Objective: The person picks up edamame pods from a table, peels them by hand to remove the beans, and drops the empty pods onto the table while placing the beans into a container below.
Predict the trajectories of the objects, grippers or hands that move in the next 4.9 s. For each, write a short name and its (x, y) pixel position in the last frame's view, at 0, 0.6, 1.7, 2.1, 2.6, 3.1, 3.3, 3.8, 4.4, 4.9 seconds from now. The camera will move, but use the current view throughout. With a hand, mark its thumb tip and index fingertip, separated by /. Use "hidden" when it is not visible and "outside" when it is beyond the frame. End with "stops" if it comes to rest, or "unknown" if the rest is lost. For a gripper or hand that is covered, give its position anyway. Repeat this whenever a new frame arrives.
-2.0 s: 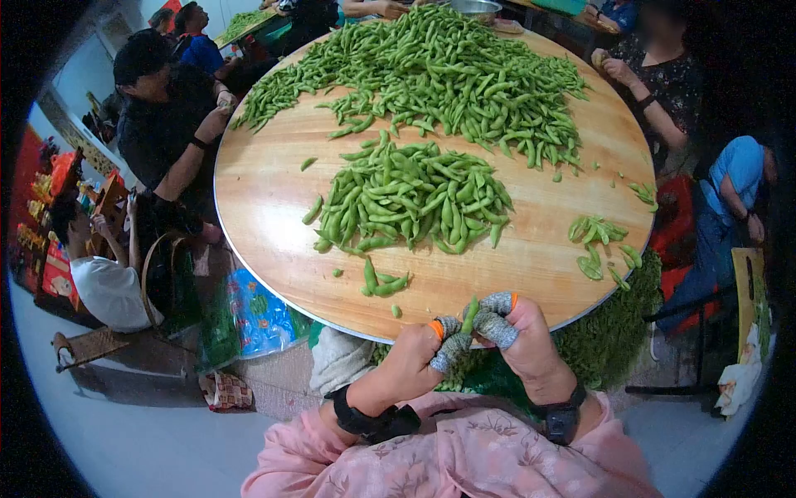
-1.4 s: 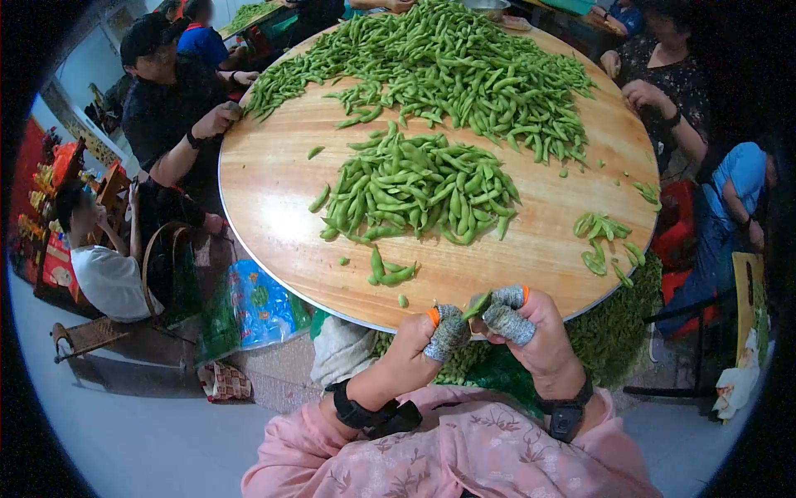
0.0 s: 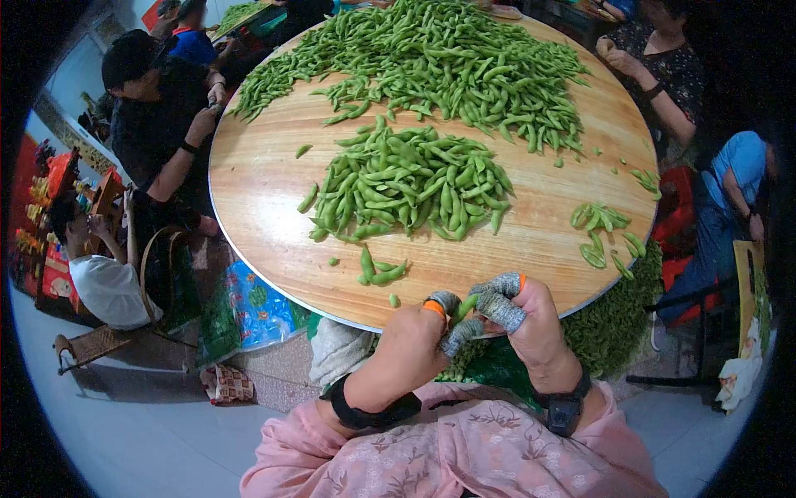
green edamame pod: (465, 308) (466, 306) (469, 307) (466, 314) (462, 320) (472, 304) (473, 296) stops
left hand: (464, 328)/(450, 314) (470, 316)/(461, 312) (446, 326)/(457, 311) (447, 331)/(454, 316) (459, 325)/(455, 317) (462, 328)/(471, 321) (457, 327)/(459, 318) (447, 334)/(452, 314) (445, 339)/(454, 316) (456, 331)/(462, 323)
right hand: (482, 305)/(474, 300) (480, 306)/(473, 305) (483, 307)/(473, 311) (476, 314)/(467, 311) (480, 322)/(468, 313) (494, 295)/(487, 293) (488, 309)/(478, 306) (484, 314)/(477, 312) (483, 309)/(478, 311) (489, 316)/(478, 318)

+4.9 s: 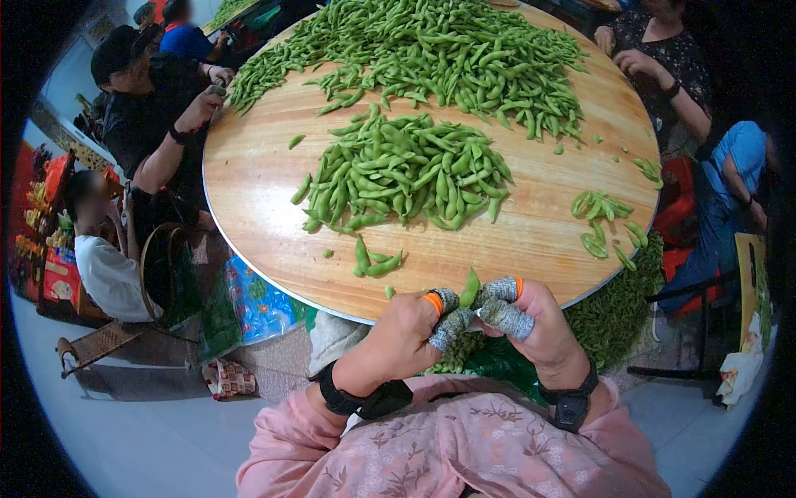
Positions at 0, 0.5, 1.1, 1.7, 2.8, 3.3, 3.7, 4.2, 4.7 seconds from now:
green edamame pod: (470, 289) (471, 297) (469, 302) (458, 299) (460, 297) (483, 294) (492, 293) (458, 306) (452, 314)
left hand: (452, 324)/(459, 316) (471, 340)/(468, 327) (459, 315)/(460, 324) (459, 306)/(457, 312) (452, 299)/(456, 309) (447, 296)/(455, 300) (455, 298)/(452, 314) (432, 302)/(440, 286) (440, 315)/(456, 310)
right hand: (486, 309)/(475, 311) (482, 307)/(476, 308) (478, 316)/(471, 310) (475, 319)/(468, 317) (478, 317)/(469, 312) (475, 315)/(473, 306) (476, 296)/(468, 282) (477, 300)/(468, 293) (468, 315)/(460, 308)

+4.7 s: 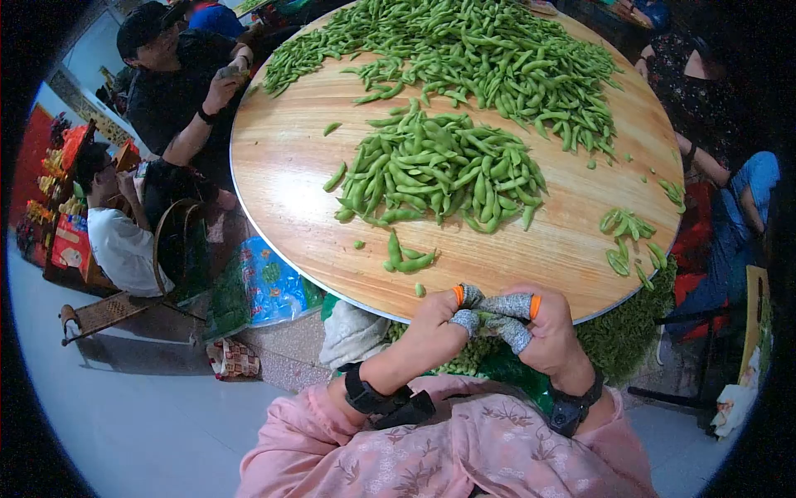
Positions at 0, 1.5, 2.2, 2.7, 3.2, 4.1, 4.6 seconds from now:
green edamame pod: (486, 317) (624, 264) stops
curved green edamame pod: (417, 263) (493, 296) (499, 301) (501, 302) (500, 303) (482, 305) (482, 304)
left hand: (470, 318)/(486, 314) (480, 300)/(485, 291) (469, 332)/(481, 307) (478, 329)/(484, 308) (485, 325)/(483, 317) (464, 282)/(476, 300) (476, 311)/(476, 317)
right hand: (499, 320)/(492, 313) (516, 294)/(505, 271) (517, 305)/(505, 300) (515, 305)/(507, 303) (522, 309)/(513, 302) (502, 315)/(493, 299) (494, 317)/(486, 308)

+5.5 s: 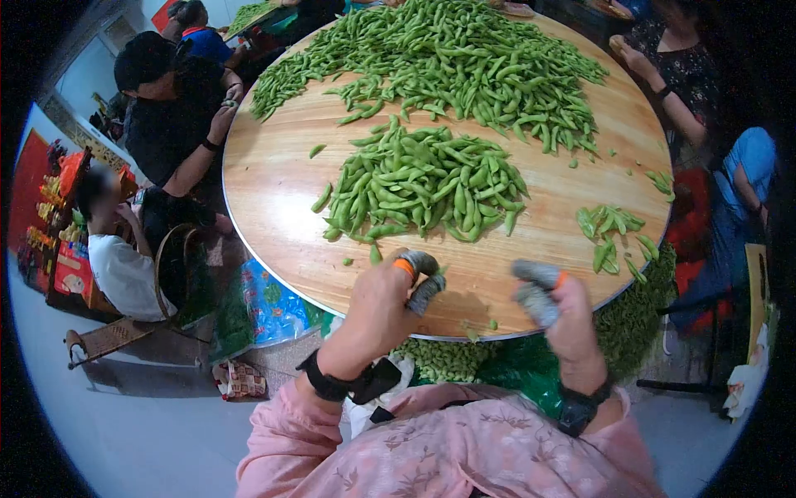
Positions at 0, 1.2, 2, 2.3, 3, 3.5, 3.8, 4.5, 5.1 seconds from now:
short green edamame pod: (439, 276) (470, 309) (467, 312) (473, 309) (579, 259) stops
green edamame pod: (376, 254) (376, 254) (376, 254) (376, 254) (427, 269) (466, 302) (467, 304) (468, 307) (462, 309)
left hand: (426, 292)/(427, 273) (454, 328)/(460, 307) (467, 326)/(462, 312) (446, 315)/(452, 303) (421, 282)/(416, 279) (459, 314)/(458, 315) (459, 318)/(460, 317) (466, 326)/(461, 324) (451, 315)/(457, 313)
right hand: (525, 294)/(518, 271) (481, 313)/(470, 308) (479, 318)/(472, 309) (486, 315)/(478, 308) (489, 305)/(484, 286) (480, 307)/(472, 305) (478, 309)/(472, 308) (480, 314)/(470, 306) (475, 321)/(467, 314)

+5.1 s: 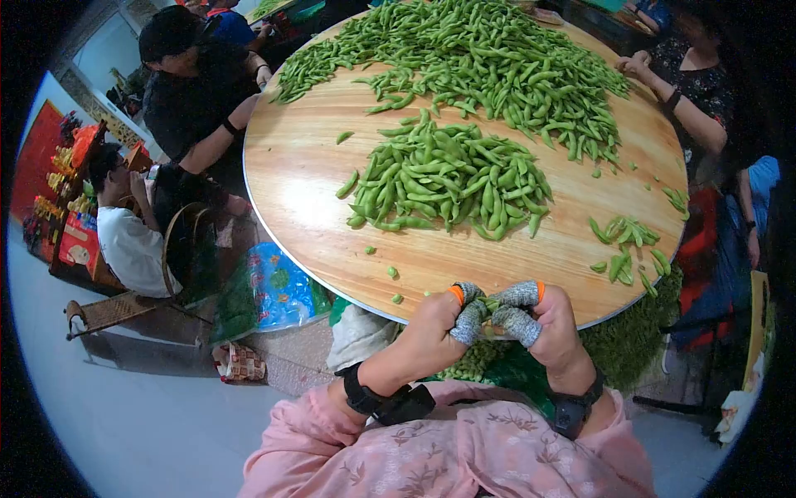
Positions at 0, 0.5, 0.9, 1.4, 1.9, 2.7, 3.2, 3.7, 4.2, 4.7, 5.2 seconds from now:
green edamame pod: (490, 305) (581, 252) (588, 252) (588, 252) (588, 252) (588, 252) (588, 252) (588, 252) (588, 252) (588, 252) hidden
green edamame pod: hidden hidden hidden hidden (475, 275) (510, 301) (509, 296) (504, 302) (500, 304) (488, 306) (611, 260)
left hand: (476, 310)/(481, 309) (371, 253)/(364, 234) (464, 353)/(489, 318) (404, 239)/(409, 221) (469, 277)/(470, 272) (491, 312)/(483, 282) (485, 310)/(482, 285) (494, 327)/(487, 317) (504, 325)/(493, 322) (481, 321)/(487, 314) (388, 260)/(372, 254)
right hand: (499, 318)/(492, 311) (603, 266)/(604, 252) (563, 296)/(562, 281) (475, 362)/(472, 354) (509, 303)/(502, 283) (512, 313)/(500, 308) (511, 311)/(501, 308) (515, 308)/(507, 306) (506, 316)/(498, 310) (498, 320)/(493, 314) (623, 266)/(625, 250)

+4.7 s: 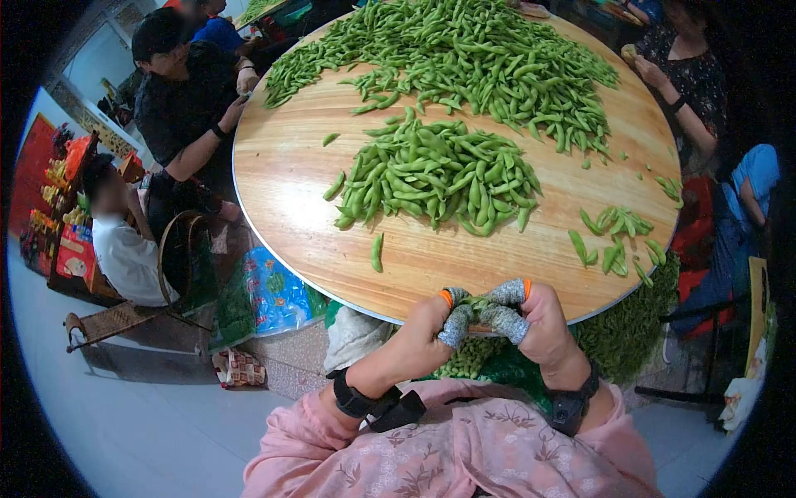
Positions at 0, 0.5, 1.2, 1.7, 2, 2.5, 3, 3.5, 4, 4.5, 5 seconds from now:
green edamame pod: (475, 303) (602, 251) stops
slender green edamame pod: (377, 251) (379, 243) (484, 297) (486, 295) (486, 297) (478, 298) (481, 298) (468, 306) (481, 313) (591, 271) (530, 292)
small bunch of edamame pods: hidden hidden hidden hidden hidden hidden hidden hidden (378, 205) (383, 207) (421, 244)
left hand: (470, 318)/(477, 311) (376, 260)/(360, 255) (473, 321)/(479, 318) (462, 325)/(466, 311) (459, 331)/(463, 315) (472, 322)/(471, 318) (477, 314)/(473, 322) (466, 319)/(473, 316) (476, 321)/(478, 312) (374, 207)/(360, 199) (391, 259)/(390, 251)
right hand: (487, 317)/(482, 310) (615, 256)/(617, 241) (502, 297)/(490, 281) (503, 310)/(493, 309) (499, 309)/(493, 308) (491, 309)/(487, 306) (493, 310)/(489, 307) (484, 315)/(481, 310) (494, 320)/(487, 313) (606, 267)/(610, 243) (544, 292)/(541, 272)

